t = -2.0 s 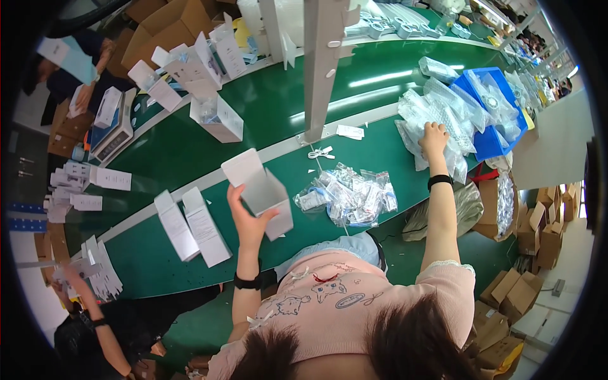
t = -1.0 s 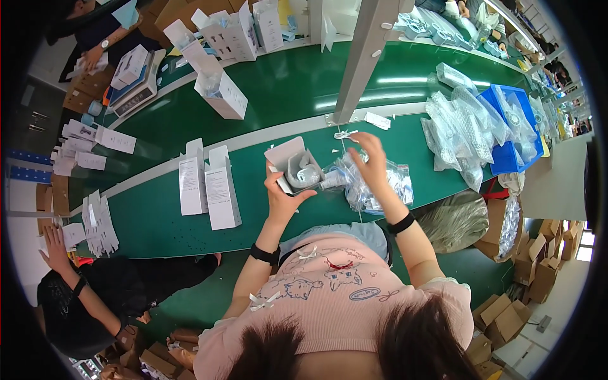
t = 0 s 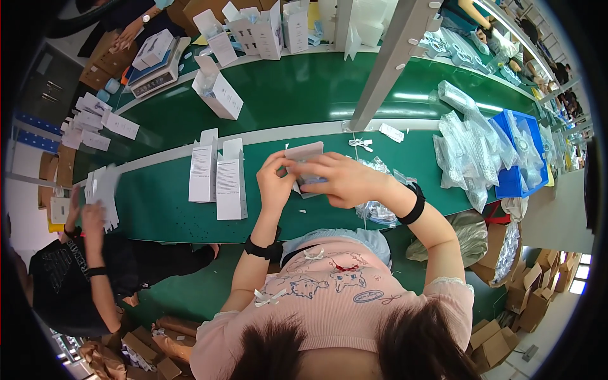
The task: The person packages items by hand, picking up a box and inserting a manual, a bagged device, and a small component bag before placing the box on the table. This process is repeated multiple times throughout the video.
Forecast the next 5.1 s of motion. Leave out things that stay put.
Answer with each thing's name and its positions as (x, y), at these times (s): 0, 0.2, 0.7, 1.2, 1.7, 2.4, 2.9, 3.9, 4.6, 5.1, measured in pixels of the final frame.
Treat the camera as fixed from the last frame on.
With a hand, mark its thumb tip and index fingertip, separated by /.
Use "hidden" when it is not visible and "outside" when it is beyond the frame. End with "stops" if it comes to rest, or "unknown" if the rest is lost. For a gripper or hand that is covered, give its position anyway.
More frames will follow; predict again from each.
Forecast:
white carton box: (305, 168) (301, 169) (320, 152) (331, 58) (211, 91) stops
white carton box: (231, 182) (231, 182) (237, 174) (279, 196) (283, 161) (334, 129) (317, 162) (320, 162) (314, 153) (319, 85)
white carton box: (202, 168) (202, 168) (202, 168) (202, 168) (202, 168) (202, 168) (202, 168) (202, 168) (202, 168) (238, 181)
bubble-wrapped handheld fan: (306, 171) (305, 174) (305, 174) (308, 84) hidden hidden hidden hidden hidden hidden
bubble-wrapped handheld fan: (457, 98) (457, 98) (457, 98) (457, 98) (448, 97) (402, 96) (343, 161) (326, 158) (316, 156) (320, 81)
small clear accessory bag: (306, 175) (306, 176) (305, 177) (308, 89) hidden hidden hidden hidden hidden hidden
small clear accessory bag: hidden hidden hidden hidden hidden hidden hidden (363, 144) (312, 166) (315, 108)
left hand: (296, 169)/(293, 163) (297, 169)/(293, 163) (249, 195)/(238, 171) (276, 191)/(254, 168) (285, 181)/(259, 151) (335, 169)/(312, 150) (321, 182)/(289, 171) (299, 157)/(292, 156) (289, 157)/(286, 150) (256, 211)/(238, 181)
right hand: (327, 193)/(314, 189) (326, 193)/(319, 183) (315, 195)/(313, 154) (310, 106)/(328, 75) (425, 98)/(426, 85) (411, 111)/(426, 96) (358, 167)/(372, 146) (368, 140)/(378, 120) (324, 194)/(312, 169) (313, 131)/(323, 95)

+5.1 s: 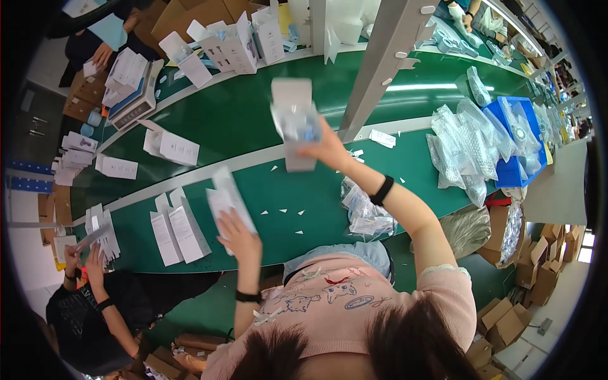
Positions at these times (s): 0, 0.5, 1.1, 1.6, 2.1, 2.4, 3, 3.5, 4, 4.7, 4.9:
white carton box: (295, 125) (176, 118) stops
white carton box: (231, 209) (271, 222) (285, 190) (315, 183) (322, 180) (309, 186) (309, 208) (303, 203) (303, 213) (303, 206) (294, 135)
white carton box: (188, 228) (188, 228) (188, 228) (188, 228) (188, 228) (188, 228) (188, 228) (188, 228) (188, 228) (224, 209) (241, 216)
bubble-wrapped handheld fan: hidden hidden (443, 161) (434, 163) (357, 157) (318, 192) (312, 214) (307, 210) (307, 214) (309, 207) (296, 134)
small clear accessory bag: (299, 127) (296, 73) hidden hidden hidden hidden hidden hidden hidden hidden hidden
small clear accessory bag: hidden hidden hidden hidden hidden hidden (390, 192) (306, 218) (308, 219) (307, 211) (294, 142)
left hand: (254, 235)/(231, 209) (270, 212)/(248, 193) (302, 210)/(267, 183) (330, 206)/(301, 183) (336, 199)/(307, 183) (331, 206)/(292, 193) (305, 216)/(297, 212) (292, 197)/(289, 196) (294, 199)/(290, 197) (232, 219)/(210, 196) (257, 234)/(234, 206)
right hand: (300, 153)/(306, 111) (306, 129)/(315, 99) (414, 164)/(422, 152) (425, 162)/(433, 144) (348, 164)/(382, 133) (366, 188)/(376, 165) (397, 186)/(398, 173) (324, 227)/(318, 224) (325, 235)/(319, 228) (317, 222)/(310, 180) (298, 157)/(301, 118)

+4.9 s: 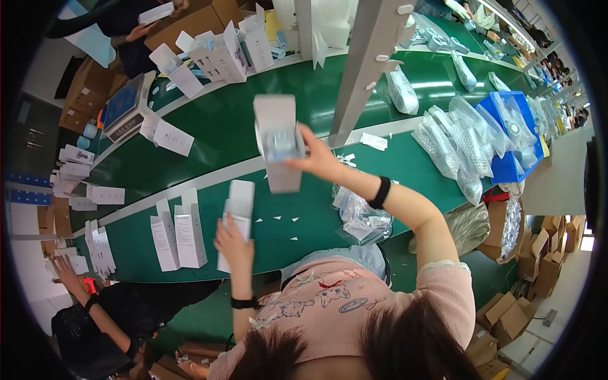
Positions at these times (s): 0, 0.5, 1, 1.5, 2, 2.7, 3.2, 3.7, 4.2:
white carton box: (279, 143) (185, 143) stops
white carton box: (236, 224) (288, 230) (299, 157) (309, 164) (289, 204) (285, 220) (275, 220) (277, 143) (156, 171)
white carton box: (189, 231) (189, 231) (189, 231) (189, 231) (189, 231) (189, 231) (189, 231) (232, 226) (282, 231)
bubble-wrapped handheld fan: (281, 142) (254, 97) (254, 97) hidden hidden hidden hidden hidden hidden
bubble-wrapped handheld fan: (402, 90) (402, 90) (389, 113) (375, 136) (293, 202) (289, 200) (283, 206) (279, 149) hidden
small clear accessory bag: hidden hidden hidden hidden hidden (304, 204) (285, 204) (281, 156) hidden
left hand: (252, 242)/(228, 215) (293, 239)/(279, 209) (307, 205)/(290, 168) (321, 193)/(291, 177) (301, 216)/(269, 206) (277, 197)/(267, 198) (272, 198)/(265, 197) (241, 235)/(229, 214) (277, 223)/(259, 200)
right hand: (287, 164)/(288, 125) (317, 173)/(318, 152) (379, 95)/(380, 78) (385, 138)/(403, 115) (358, 188)/(362, 166) (336, 213)/(332, 209) (302, 223)/(287, 214) (285, 176)/(284, 124) (284, 135)/(294, 99)

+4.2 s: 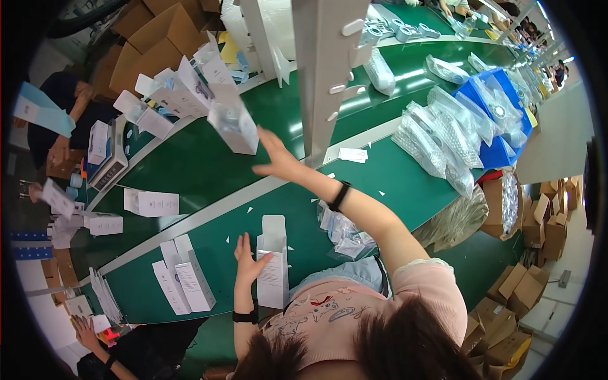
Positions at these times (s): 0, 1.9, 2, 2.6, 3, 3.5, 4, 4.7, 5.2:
white carton box: (273, 263) (265, 259) (264, 260) (265, 258) (254, 269) (254, 263) (211, 175) (124, 202) (124, 202)
white carton box: (194, 277) (194, 277) (194, 277) (194, 277) (194, 277) (194, 277) (228, 268) (232, 261) (227, 243)
bubble-wrapped handheld fan: hidden (273, 242) (273, 242) (274, 233) (268, 240) (270, 239) (229, 167) hidden hidden
bubble-wrapped handheld fan: (379, 71) (379, 71) (379, 71) (379, 71) (379, 71) (379, 71) (379, 71) (259, 111) (220, 179)
small clear accessory bag: hidden (325, 207) (325, 207) (281, 218) (275, 230) (279, 233) (240, 167) (200, 150) hidden
left hand: (268, 254)/(246, 235) (277, 248)/(267, 250) (274, 246)/(265, 249) (258, 233)/(251, 235) (258, 233)/(251, 235) (246, 244)/(233, 237) (254, 270)/(228, 254) (245, 260)/(222, 248) (256, 253)/(216, 234)
right hand: (255, 170)/(258, 130) (333, 209)/(334, 201) (332, 211)/(333, 203) (297, 241)/(287, 229) (288, 248)/(279, 247) (293, 257)/(274, 240) (245, 190)/(236, 151) (261, 111)/(267, 87) (231, 171)/(235, 128)

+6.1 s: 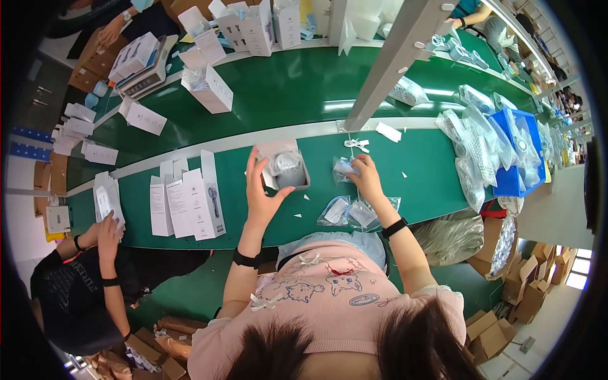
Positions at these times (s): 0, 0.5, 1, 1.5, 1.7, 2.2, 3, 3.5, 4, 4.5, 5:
white carton box: (284, 166) (276, 167) (273, 163) (271, 110) (273, 46) (182, 86) stops
white carton box: (203, 199) (203, 199) (203, 199) (216, 203) (269, 203) (273, 213) (281, 176) (291, 177) (285, 173) stops
bubble-wrapped handheld fan: (286, 167) (267, 183) (262, 164) (258, 71) hidden hidden hidden hidden hidden hidden hidden
bubble-wrapped handheld fan: (408, 91) (408, 91) (408, 91) (408, 91) (408, 91) (341, 89) (354, 143) (331, 146) (289, 177) (288, 167) (286, 169)
small clear accessory bag: (345, 170) (277, 173) (277, 166) (282, 124) (281, 60) (258, 69) hidden hidden hidden hidden hidden
small clear accessory bag: (334, 212) (334, 212) (334, 212) (334, 212) (334, 212) (334, 212) (334, 212) (334, 212) (332, 214) (296, 183) (289, 176)
left hand: (291, 186)/(264, 162) (268, 170)/(263, 163) (266, 171)/(258, 161) (229, 212)/(222, 187) (278, 219)/(276, 193) (276, 207)/(261, 184) (297, 200)/(272, 169) (309, 195)/(283, 181) (299, 187)/(268, 169) (278, 170)/(271, 168) (260, 175)/(247, 162)
right hand: (349, 175)/(352, 158) (297, 189)/(285, 183) (294, 208)/(276, 192) (281, 138)/(285, 94) (274, 76)/(289, 41) (327, 82)/(331, 66) (374, 124)/(382, 103) (351, 139)/(366, 123) (340, 212)/(332, 196) (318, 185)/(314, 178) (310, 192)/(299, 172)

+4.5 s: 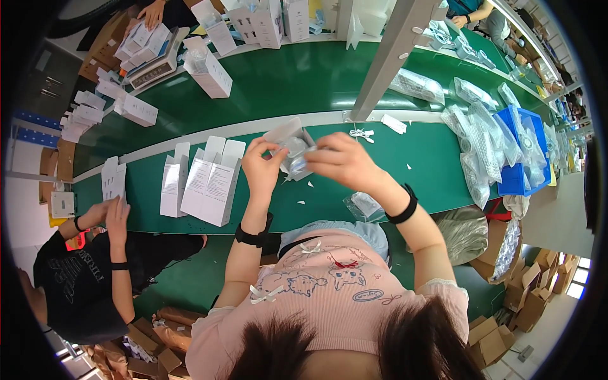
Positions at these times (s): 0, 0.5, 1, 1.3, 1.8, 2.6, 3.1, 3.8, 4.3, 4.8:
white carton box: (292, 148) (288, 146) (295, 65) (313, 41) (258, 48) stops
white carton box: (222, 188) (222, 188) (261, 188) (278, 196) (285, 163) (292, 123) (300, 122) (277, 148) (278, 155) (274, 151)
bubble-wrapped handheld fan: (295, 148) (292, 151) (295, 69) hidden hidden hidden hidden hidden hidden hidden
bubble-wrapped handheld fan: (416, 86) (416, 86) (416, 86) (416, 86) (416, 86) (362, 61) (370, 84) (276, 133) (263, 148) (262, 136)
small clear accessory bag: (301, 162) (295, 158) (297, 78) (313, 49) hidden hidden hidden hidden hidden hidden
small clear accessory bag: (366, 206) (366, 206) (366, 206) (366, 206) (366, 203) (325, 172) (325, 172) (325, 172) (335, 140) (279, 161)
small clear accessory bag: hidden hidden hidden hidden (389, 194) (358, 171) stops
left hand: (285, 153)/(278, 151) (267, 157)/(255, 144) (272, 208)/(252, 178) (281, 199)/(266, 168) (285, 173)/(263, 143) (305, 154)/(279, 127) (316, 151)/(284, 133) (298, 172)/(263, 157) (273, 159)/(265, 158) (266, 154)/(258, 149)
right hand: (323, 167)/(320, 158) (315, 176)/(306, 155) (296, 100)/(311, 64) (307, 74)/(324, 46) (369, 203)/(366, 183) (376, 94)/(371, 70) (368, 109)/(392, 84) (314, 150)/(317, 131) (338, 149)/(341, 134) (295, 182)/(284, 163)

